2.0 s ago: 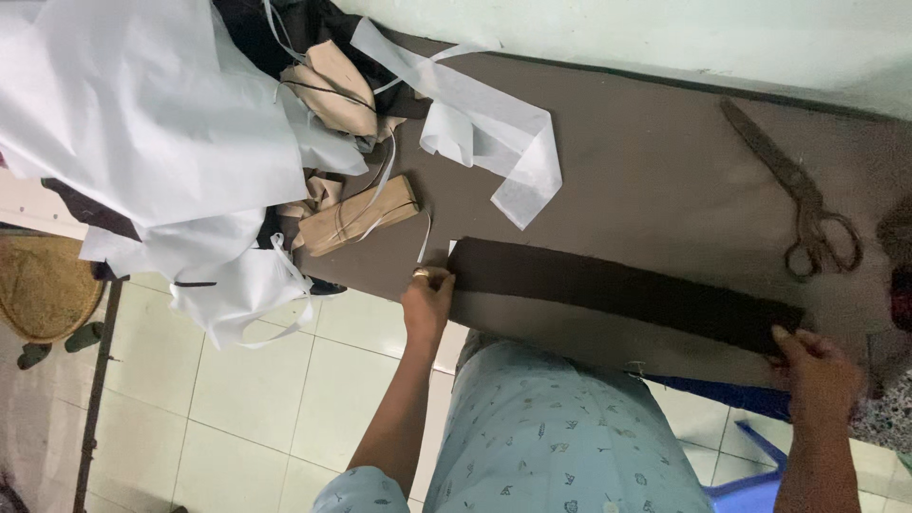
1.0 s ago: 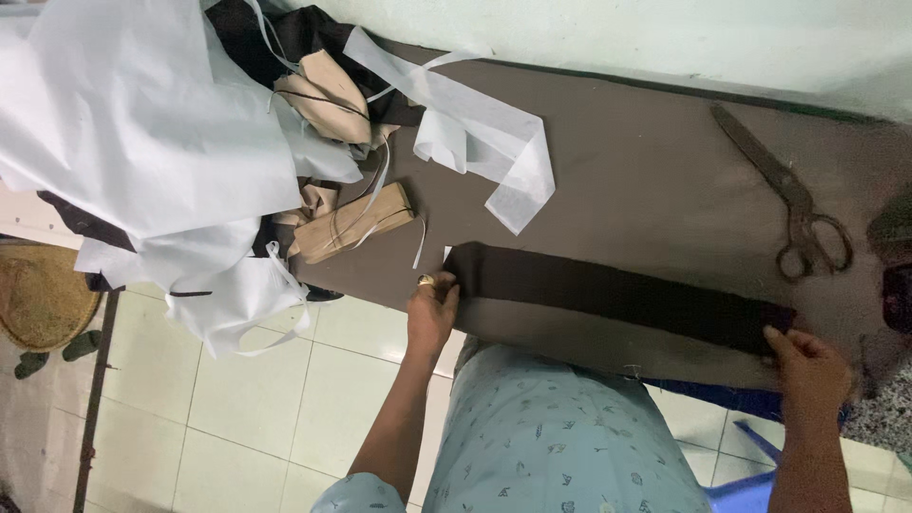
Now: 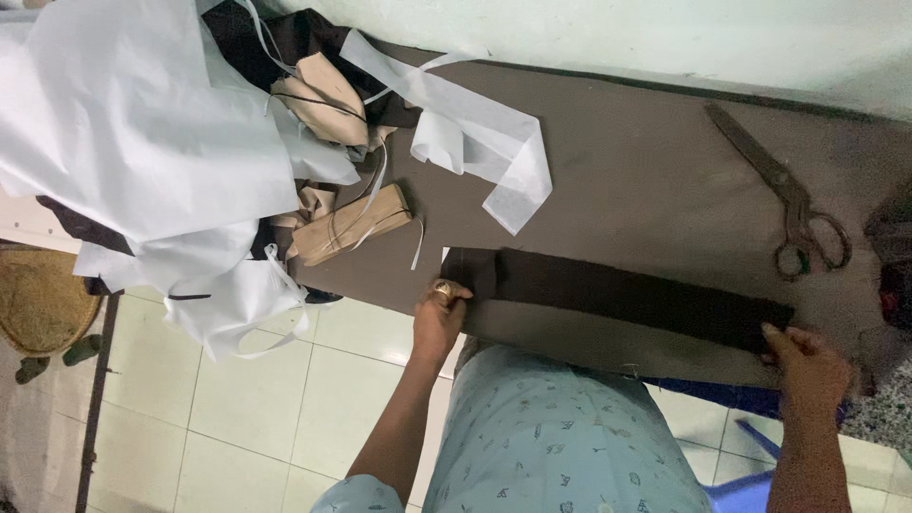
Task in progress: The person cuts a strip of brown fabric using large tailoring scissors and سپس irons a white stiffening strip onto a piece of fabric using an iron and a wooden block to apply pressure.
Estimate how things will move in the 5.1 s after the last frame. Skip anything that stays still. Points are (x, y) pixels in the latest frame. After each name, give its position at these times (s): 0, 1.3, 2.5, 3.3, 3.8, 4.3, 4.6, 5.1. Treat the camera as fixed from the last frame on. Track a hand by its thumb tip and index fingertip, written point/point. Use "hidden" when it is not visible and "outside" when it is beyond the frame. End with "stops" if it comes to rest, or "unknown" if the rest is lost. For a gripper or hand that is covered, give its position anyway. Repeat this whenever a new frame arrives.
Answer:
brown fabric strip with chalk lines: (620, 294) (616, 293) (615, 286) (609, 290) (620, 330) (705, 257) (626, 122) (621, 149)
folded white stiffening piece: (442, 140) (442, 140) (442, 140) (442, 140) (442, 140) (442, 140) (429, 135) (457, 159)
left hand: (456, 303)/(469, 298) (456, 289)/(450, 276) (447, 249)/(441, 247) (452, 272)/(439, 276) (490, 302)/(483, 281) (521, 269)/(519, 251) (496, 169)/(482, 125) (449, 243)/(436, 248)
right hand: (766, 327)/(777, 332) (767, 325)/(775, 331) (783, 311)/(788, 321) (750, 313)/(766, 311) (762, 381)/(771, 365) outside (771, 198)/(789, 177) (730, 287)/(747, 301)

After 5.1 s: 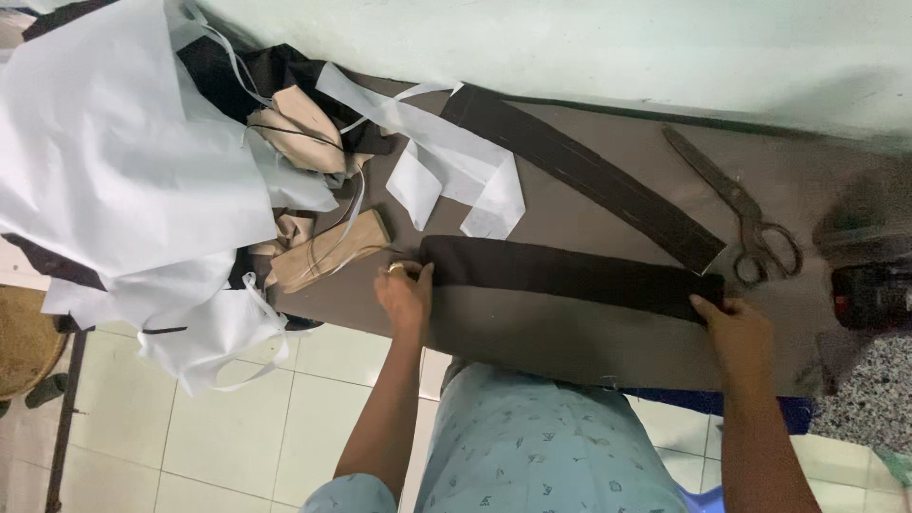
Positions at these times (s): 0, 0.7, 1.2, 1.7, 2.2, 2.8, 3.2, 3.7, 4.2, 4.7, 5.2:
plain brown fabric strip: (573, 274) (574, 297) (570, 300) (570, 300) (570, 300) (570, 300) (570, 300) hidden hidden hidden hidden
long white stiffening strip: (460, 145) (468, 151) (594, 246) (617, 325) (630, 367) (569, 380) (558, 348) (572, 294) (572, 296) (578, 295) (583, 295)
thin dark and white fabric scrap: (395, 252) (395, 252) (395, 252) (395, 252) (395, 252) (395, 252) (395, 252) (395, 252) (395, 252) (366, 262) (335, 280)
left hand: (430, 266)/(417, 271) (492, 227)/(470, 218) (599, 389)/(595, 374) (463, 295)/(449, 300) (519, 364)/(517, 362) (472, 314)/(471, 313) (432, 279)/(425, 278) (422, 271)/(404, 276) (393, 280)/(391, 271) (392, 272)/(394, 276) (333, 299)/(323, 285)
right hand: (696, 298)/(712, 311) (659, 327)/(669, 320) (664, 289)/(621, 299) (753, 318)/(790, 318) (546, 386)/(537, 364) (553, 375)/(557, 370) (592, 383)/(592, 366) (710, 320)/(721, 345) (707, 326)/(714, 347) (704, 326)/(715, 348) (709, 328)/(722, 347)

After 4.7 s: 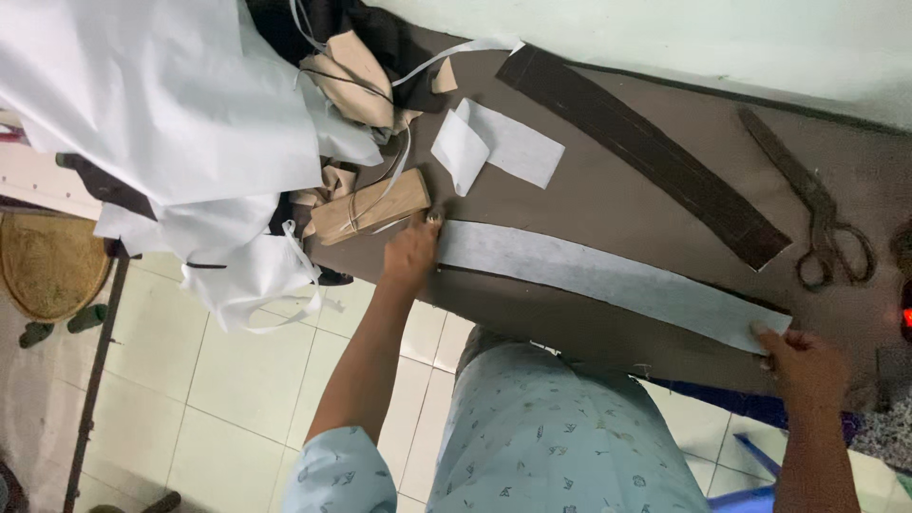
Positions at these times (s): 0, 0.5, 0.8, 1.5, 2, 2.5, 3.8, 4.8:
long white stiffening strip: (617, 279) (619, 278) (612, 277) (619, 281) (640, 270) (567, 275) stops
steam iron: (905, 302) (905, 302) (905, 302) (905, 302) (905, 302) (905, 302) (789, 341) (565, 265)
thin dark and white fabric scrap: (406, 221) (372, 237) (352, 246) stops
left hand: (430, 235)/(431, 240) (370, 256)/(361, 240) (447, 245)/(437, 253) (441, 263)/(440, 259) (474, 275)/(472, 269) (577, 309)/(568, 259) (566, 284)/(545, 239) (485, 273)/(443, 242)
right hand: (752, 326)/(760, 349) (756, 328)/(767, 350) (755, 327)/(769, 346) (757, 329)/(761, 351) (766, 325)/(778, 338) outside (778, 340)/(790, 330) (537, 272)/(553, 255)

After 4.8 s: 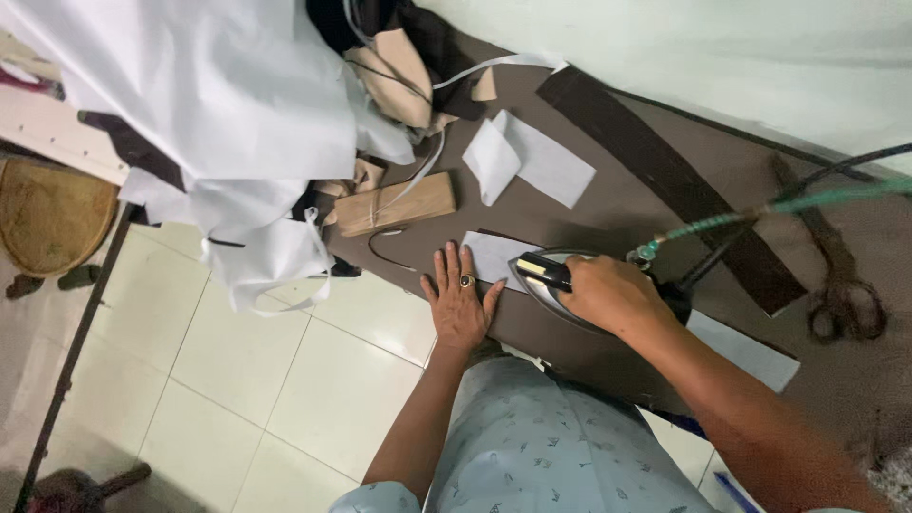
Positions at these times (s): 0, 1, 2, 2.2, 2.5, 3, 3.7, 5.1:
steam iron: (598, 291) (498, 251) (545, 282) (537, 275) (511, 264) (500, 260) (558, 291) (528, 252)
thin dark and white fabric scrap: (370, 242) (370, 242) (373, 254) (361, 376) hidden hidden hidden (393, 438)
left hand: (503, 285)/(464, 249) (456, 343)/(450, 355) (358, 303)/(359, 304) (370, 413)/(371, 424) (400, 402)/(404, 410) (451, 295)/(428, 263) (493, 298)/(469, 262) (420, 227)/(394, 169)
right hand: (559, 292)/(576, 276) (464, 256)/(478, 247) (514, 286)/(524, 275) (499, 281)/(515, 278) (474, 268)/(486, 268) (465, 260)/(478, 255) (526, 284)/(546, 276) (498, 246)/(513, 238)

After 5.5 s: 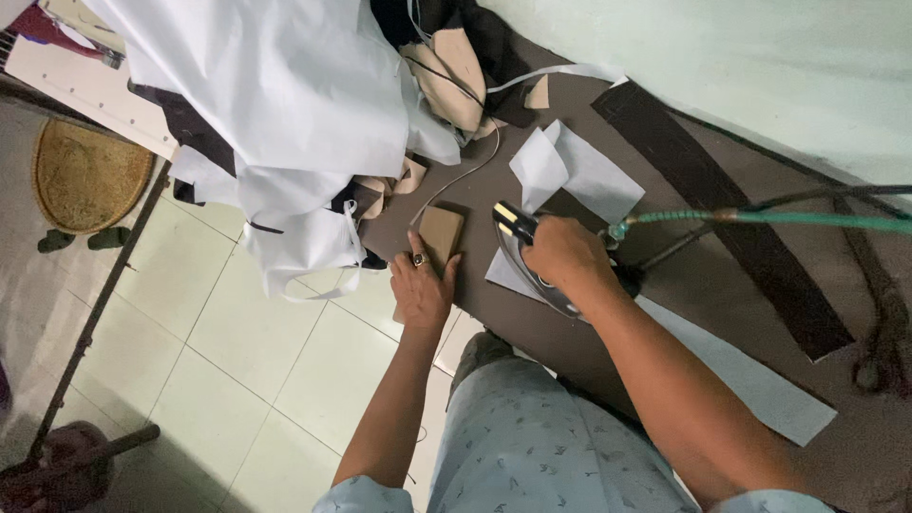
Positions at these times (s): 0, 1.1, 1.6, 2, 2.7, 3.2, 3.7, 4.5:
steam iron: (566, 261) (573, 295) (701, 354) (775, 405) (679, 335) (759, 379) (853, 496) (870, 508)
wooden block: (429, 261) (432, 252) (537, 284) (638, 331) (525, 268) (574, 298) (722, 363) (686, 342)
left hand: (460, 258)/(412, 232) (464, 254)/(435, 220) (553, 312)/(574, 280) (643, 362)/(653, 343) (544, 287)/(550, 247) (586, 328)/(613, 286) (725, 402)/(764, 362) (683, 370)/(715, 337)
right hand: (534, 250)/(547, 248) (536, 290)/(551, 284) (674, 333)/(692, 328) (761, 379)/(780, 396) (637, 316)/(657, 335) (721, 362)/(730, 360) (857, 474)/(864, 490) (862, 488)/(872, 487)

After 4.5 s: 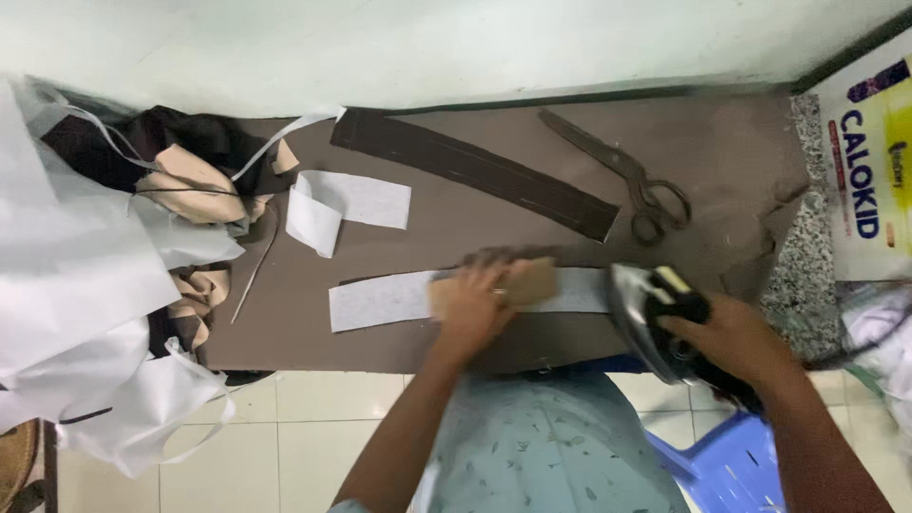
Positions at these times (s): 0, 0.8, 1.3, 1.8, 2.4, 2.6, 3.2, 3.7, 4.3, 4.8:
steam iron: (680, 333) (472, 288) (466, 283) (610, 305) (725, 384) (714, 371) (484, 308) (382, 288) (364, 287) (360, 282)
wooden block: (493, 289) (320, 306) (323, 306) (446, 294) (598, 280) (565, 300) (306, 324) (268, 334) stops
left hand: (517, 310)/(521, 270) (354, 300)/(317, 270) (356, 308)/(327, 269) (469, 317)/(476, 271) (608, 306)/(636, 262) (570, 320)/(597, 296) (333, 322)/(299, 290) (291, 321)/(250, 302) stops
right hand: (662, 323)/(678, 315) (436, 301)/(445, 283) (433, 291)/(444, 274) (585, 288)/(608, 293) (719, 373)/(737, 375) (707, 362)/(729, 364) (442, 324)/(459, 316) (349, 303)/(367, 303) (337, 288)/(347, 299) (331, 289)/(345, 298)

